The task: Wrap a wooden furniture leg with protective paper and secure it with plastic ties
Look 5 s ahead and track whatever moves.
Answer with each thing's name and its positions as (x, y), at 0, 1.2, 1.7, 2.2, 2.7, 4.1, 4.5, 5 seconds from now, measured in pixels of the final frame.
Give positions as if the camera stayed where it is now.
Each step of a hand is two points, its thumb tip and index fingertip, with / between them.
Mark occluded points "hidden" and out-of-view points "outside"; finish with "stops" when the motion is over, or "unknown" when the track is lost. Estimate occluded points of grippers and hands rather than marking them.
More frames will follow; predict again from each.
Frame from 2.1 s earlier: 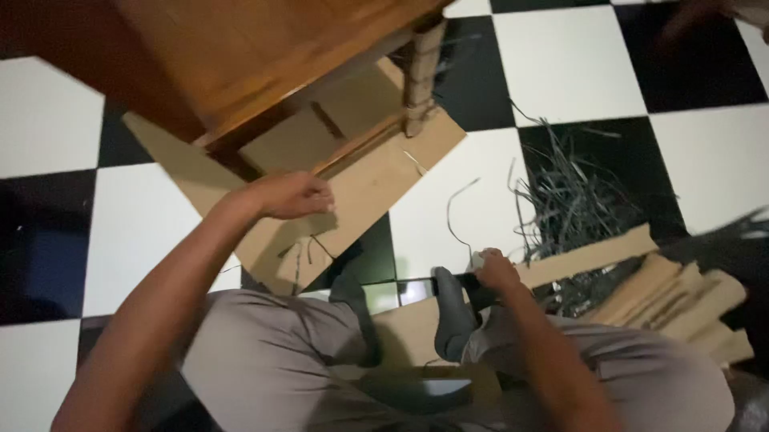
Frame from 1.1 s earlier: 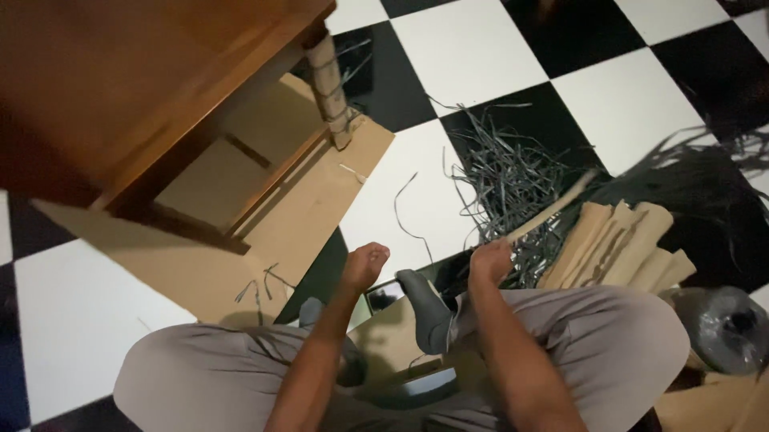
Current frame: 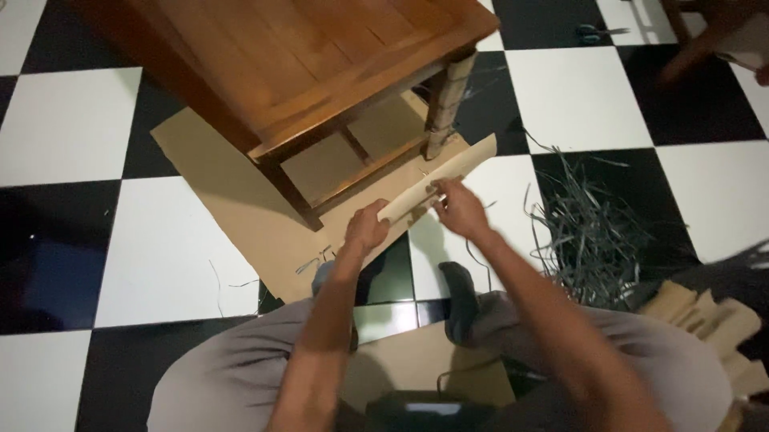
flat corrugated paper strip: (421, 196) (537, 240) (607, 314) stops
curled corrugated paper sleeve: hidden hidden (688, 344) (663, 340) (577, 225) (367, 176) (369, 182) (365, 190)
left hand: (384, 221)/(390, 209) (521, 250)/(524, 243) (560, 314)/(562, 318) (553, 323)/(552, 315) (545, 257)/(551, 254) (348, 187)/(349, 177) (347, 207)/(339, 196) (341, 212)/(336, 203)
right hand: (438, 204)/(437, 187) (527, 282)/(544, 272) (620, 370)/(637, 370) (614, 378)/(621, 384) (587, 285)/(593, 271) (389, 173)/(380, 157) (395, 174)/(396, 166) (395, 190)/(392, 176)

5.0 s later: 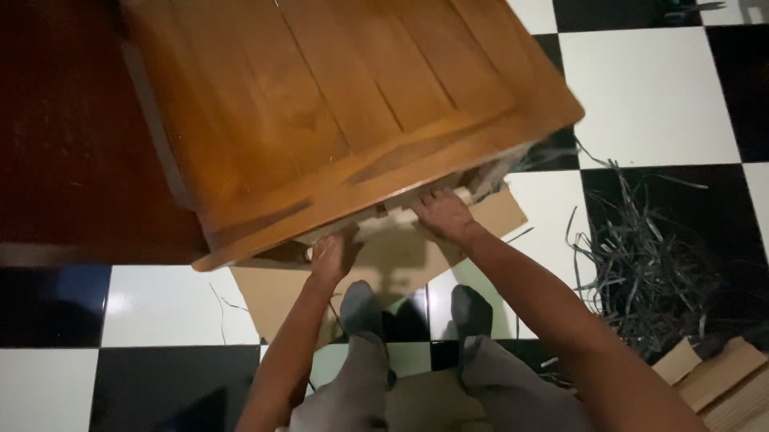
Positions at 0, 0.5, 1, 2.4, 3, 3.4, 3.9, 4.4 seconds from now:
curled corrugated paper sleeve: (388, 223) (389, 228) (399, 229) (397, 215) (373, 228) (380, 225) (385, 227) (379, 224)
gray plastic tie: hidden hidden hidden (512, 240) (453, 214) (435, 247) (428, 242) (444, 213)
left hand: (361, 246)/(356, 234) (364, 238)/(362, 223) (384, 250)/(369, 223) (441, 206)/(450, 178) (418, 213)/(414, 205) (432, 214)/(429, 198) (441, 188)/(433, 190) (434, 193)/(422, 196)
right hand: (422, 220)/(419, 205) (428, 222)/(436, 211) (476, 249)/(478, 232) (521, 239)/(514, 233) (458, 217)/(449, 216) (455, 193)/(449, 208) (449, 198)/(452, 207) (452, 220)/(448, 225)

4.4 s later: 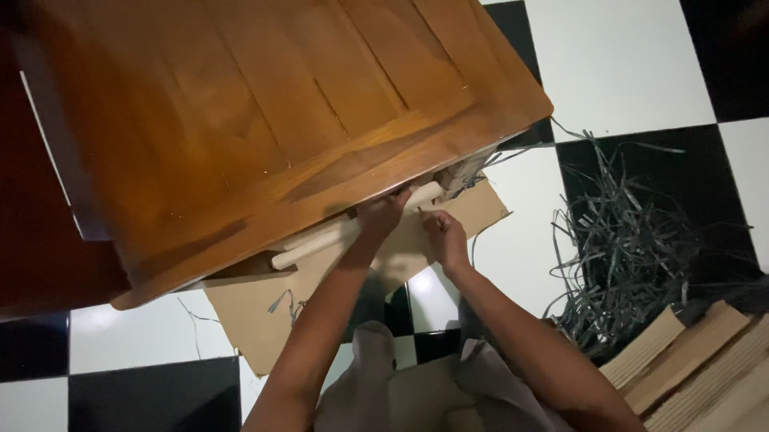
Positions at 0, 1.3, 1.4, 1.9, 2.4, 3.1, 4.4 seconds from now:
left hand: (408, 191)/(396, 195) (418, 207)/(409, 211) (420, 202)/(422, 200) (421, 200)/(415, 201) (423, 199)/(410, 197) (421, 207)/(426, 202) (424, 200)/(423, 201)
right hand: (428, 219)/(424, 224) (437, 179)/(415, 196) (449, 198)/(438, 218) (416, 208)/(416, 200) (426, 213)/(431, 220) (427, 230)/(422, 220) (426, 213)/(423, 212)

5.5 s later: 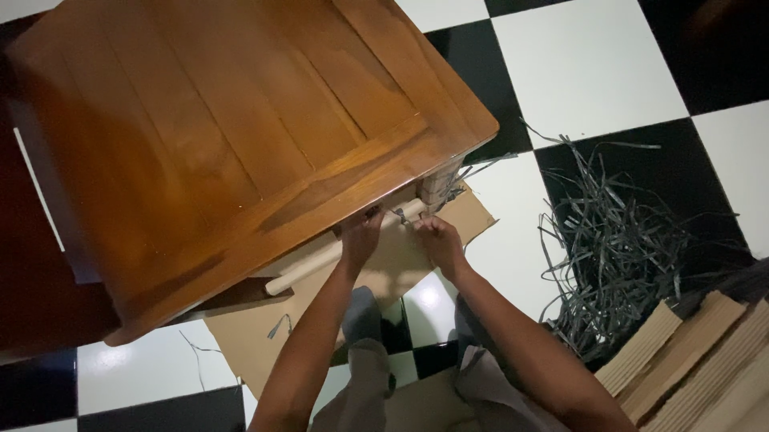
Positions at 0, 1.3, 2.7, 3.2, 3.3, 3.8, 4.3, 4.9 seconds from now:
left hand: (378, 214)/(380, 216) (381, 228)/(391, 217) (394, 224)/(398, 222) (401, 220)/(398, 218) (397, 222)/(394, 222) (392, 211)/(385, 226) (386, 241)/(388, 227) (394, 295)/(387, 287)
right hand: (419, 226)/(416, 230) (401, 224)/(401, 223) (403, 225)/(403, 220) (405, 224)/(405, 223) (405, 223)/(405, 223) (418, 234)/(415, 234) (443, 264)/(439, 264) (554, 264)/(548, 254)

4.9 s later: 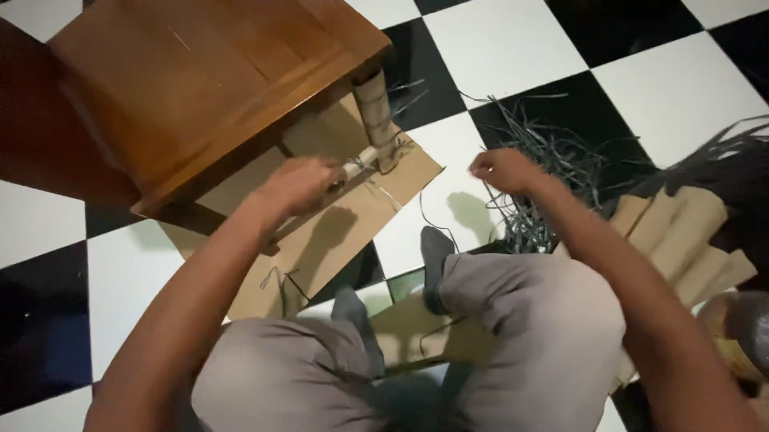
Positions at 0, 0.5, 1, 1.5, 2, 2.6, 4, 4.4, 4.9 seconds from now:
gray plastic tie: hidden hidden hidden hidden (501, 218) (451, 211) (367, 217) (341, 224) (359, 205)
left hand: (341, 195)/(337, 193) (440, 221)/(441, 217) (450, 249)/(453, 253) (441, 245)/(442, 247) (443, 232)/(444, 236) (435, 221)/(444, 221) (376, 232)/(373, 230) (355, 241)/(354, 242) (362, 234)/(362, 235)
right hand: (478, 177)/(475, 174) (567, 176)/(569, 176) (503, 219)/(513, 218) (506, 218)/(510, 217) (501, 224)/(505, 221) (436, 252)/(432, 254) (391, 207)/(389, 205) (349, 230)/(352, 225) (364, 203)/(363, 205)

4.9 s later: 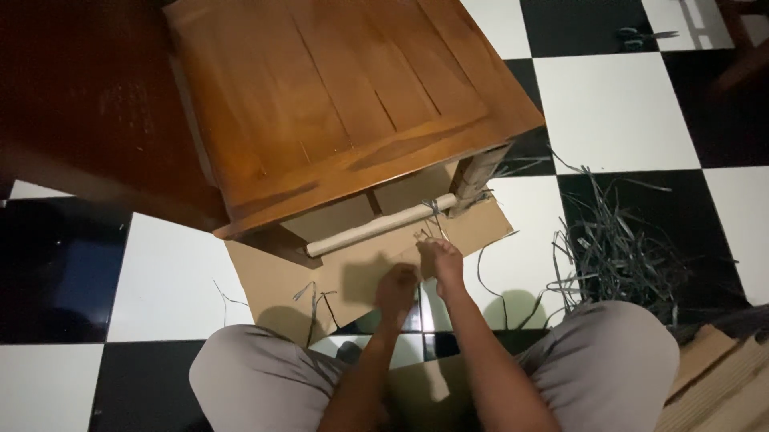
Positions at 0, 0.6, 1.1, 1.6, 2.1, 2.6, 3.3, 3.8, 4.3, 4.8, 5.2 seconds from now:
gray plastic tie: (423, 244) (405, 249) (400, 261) (392, 233) (393, 216) (402, 212) (404, 220) (403, 220) (400, 221) stops
left hand: (416, 273)/(414, 272) (397, 220)/(393, 223) (397, 217)/(392, 224) (395, 219)/(392, 219) (392, 228)/(393, 230) (399, 229)/(395, 235) (401, 225)/(396, 226) (399, 223)/(395, 225) (396, 226)/(395, 230) (399, 241)/(396, 247) (395, 241)/(396, 245)
right hand: (430, 243)/(428, 244) (408, 227)/(402, 227) (401, 233)/(401, 231) (399, 235)/(397, 238) (401, 213)/(400, 216) (411, 197)/(411, 199) (405, 232)/(402, 226) (399, 228)/(394, 226) (401, 229)/(400, 236) (402, 252)/(398, 255) (407, 231)/(406, 234)

